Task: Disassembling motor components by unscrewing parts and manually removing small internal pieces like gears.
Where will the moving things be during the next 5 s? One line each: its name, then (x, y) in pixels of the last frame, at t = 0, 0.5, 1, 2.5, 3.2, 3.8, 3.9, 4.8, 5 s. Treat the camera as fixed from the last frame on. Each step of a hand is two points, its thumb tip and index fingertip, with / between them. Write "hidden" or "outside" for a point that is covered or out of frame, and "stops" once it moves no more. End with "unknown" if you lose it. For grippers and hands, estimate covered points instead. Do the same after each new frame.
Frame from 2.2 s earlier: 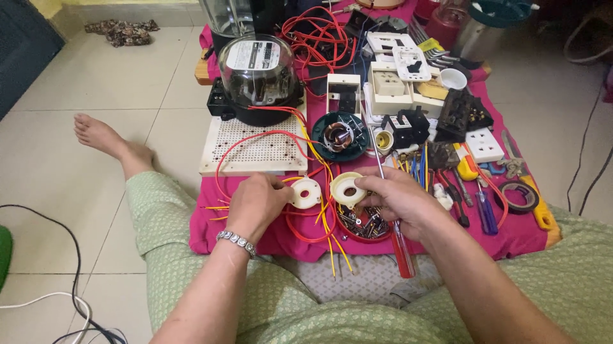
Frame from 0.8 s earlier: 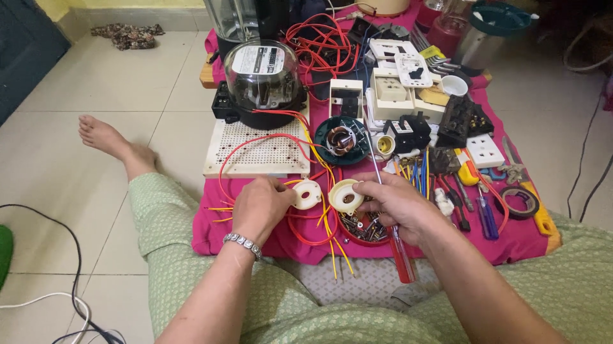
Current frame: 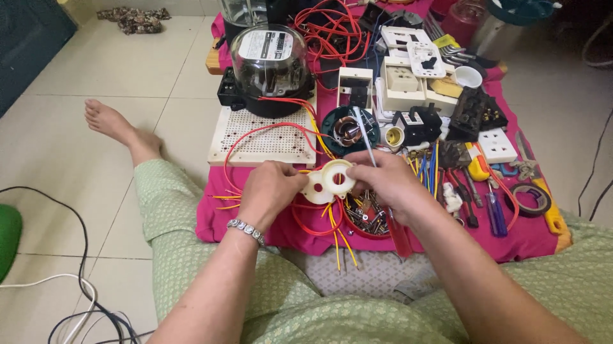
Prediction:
red-handled screwdriver: (380, 183) (362, 181) (364, 172) (426, 220) (395, 226) (377, 224) (381, 220) (402, 229) (409, 229)
cream plastic ring cover: (338, 178) (323, 183) (327, 178) hidden hidden hidden hidden hidden hidden
flat cream disc with center hole: (316, 187) (310, 185) (298, 169) (326, 190) stops
cream cylindrical socket insert: hidden hidden hidden (315, 161) (321, 156) (299, 153) (306, 155) (341, 157) (348, 149)
left hand: (301, 184)/(300, 183) (306, 182)/(303, 184) (279, 170)/(280, 170) (319, 135)/(322, 137) (305, 136)/(324, 144) (303, 142)/(302, 144) (307, 141)/(309, 144) (343, 159)/(345, 146) (353, 156)/(353, 140)
right hand: (351, 171)/(350, 160) (338, 182)/(336, 171) (338, 174)/(339, 172) (417, 203)/(413, 191) (400, 234)/(389, 218) (387, 236)/(375, 213) (392, 228)/(380, 206) (407, 248)/(399, 224) (415, 252)/(408, 224)

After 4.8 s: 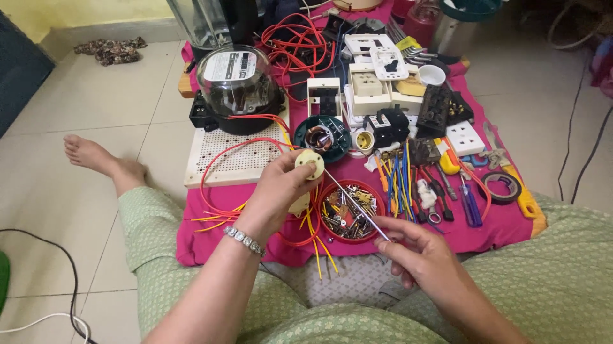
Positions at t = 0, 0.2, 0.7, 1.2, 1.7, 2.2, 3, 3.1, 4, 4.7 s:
red-handled screwdriver: (375, 227) (382, 227) (385, 233) (381, 235) (380, 233) (380, 234) (386, 230) (385, 231) (382, 234) (386, 239)
left hand: (311, 167)/(314, 153) (319, 163)/(320, 147) (321, 176)/(319, 156) (317, 181)/(313, 155) (315, 181)/(312, 155) (315, 180)/(312, 155) (313, 179)/(309, 154) (314, 178)/(308, 154) (319, 182)/(316, 158) (318, 182)/(318, 159)
right hand: (381, 245)/(373, 223) (389, 249)/(381, 223) (390, 256)/(385, 227) (385, 257)/(380, 231) (384, 257)/(379, 231) (385, 259)/(379, 234) (394, 256)/(388, 225) (392, 257)/(386, 224) (389, 255)/(381, 231) (396, 251)/(372, 226)

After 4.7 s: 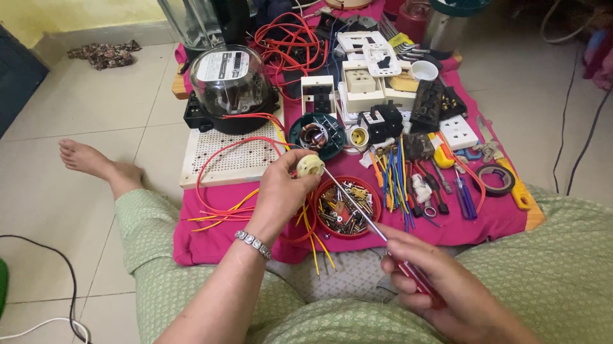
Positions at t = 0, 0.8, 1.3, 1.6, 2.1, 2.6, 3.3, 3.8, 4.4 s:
red-handled screwdriver: (382, 235) (387, 245) (391, 246) (391, 244) (393, 242) (396, 240) stops
cream cylindrical socket insert: (309, 167) (319, 176) (323, 178) stops
left hand: (314, 180)/(314, 158) (321, 184)/(323, 170) (323, 192)/(327, 175) (324, 193)/(327, 173) (324, 185)/(326, 170) (325, 190)/(328, 170) (324, 182)/(327, 169) (324, 183)/(328, 169) (325, 188)/(327, 171)
right hand: (392, 246)/(369, 223) (388, 266)/(383, 234) (392, 266)/(382, 231) (406, 259)/(392, 237) (403, 260)/(396, 237) (399, 266)/(400, 230) (407, 264)/(400, 242) (407, 267)/(400, 240) (411, 256)/(403, 238)

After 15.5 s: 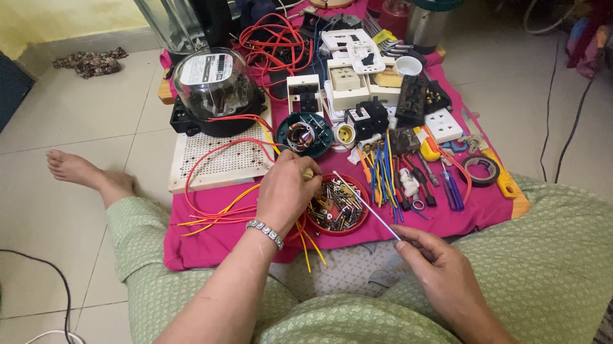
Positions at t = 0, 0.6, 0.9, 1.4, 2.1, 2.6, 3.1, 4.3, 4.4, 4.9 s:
cream cylindrical socket insert: (307, 174) (296, 161) (304, 160) (309, 164) (312, 168) (313, 168) (314, 169) (311, 169) stops
left hand: (316, 179)/(315, 177) (314, 159)/(308, 161) (295, 144)/(309, 140) (317, 171)/(313, 149) (323, 175)/(320, 160) (323, 178)/(320, 162) (323, 177)/(321, 162) (320, 175)/(317, 162) stops

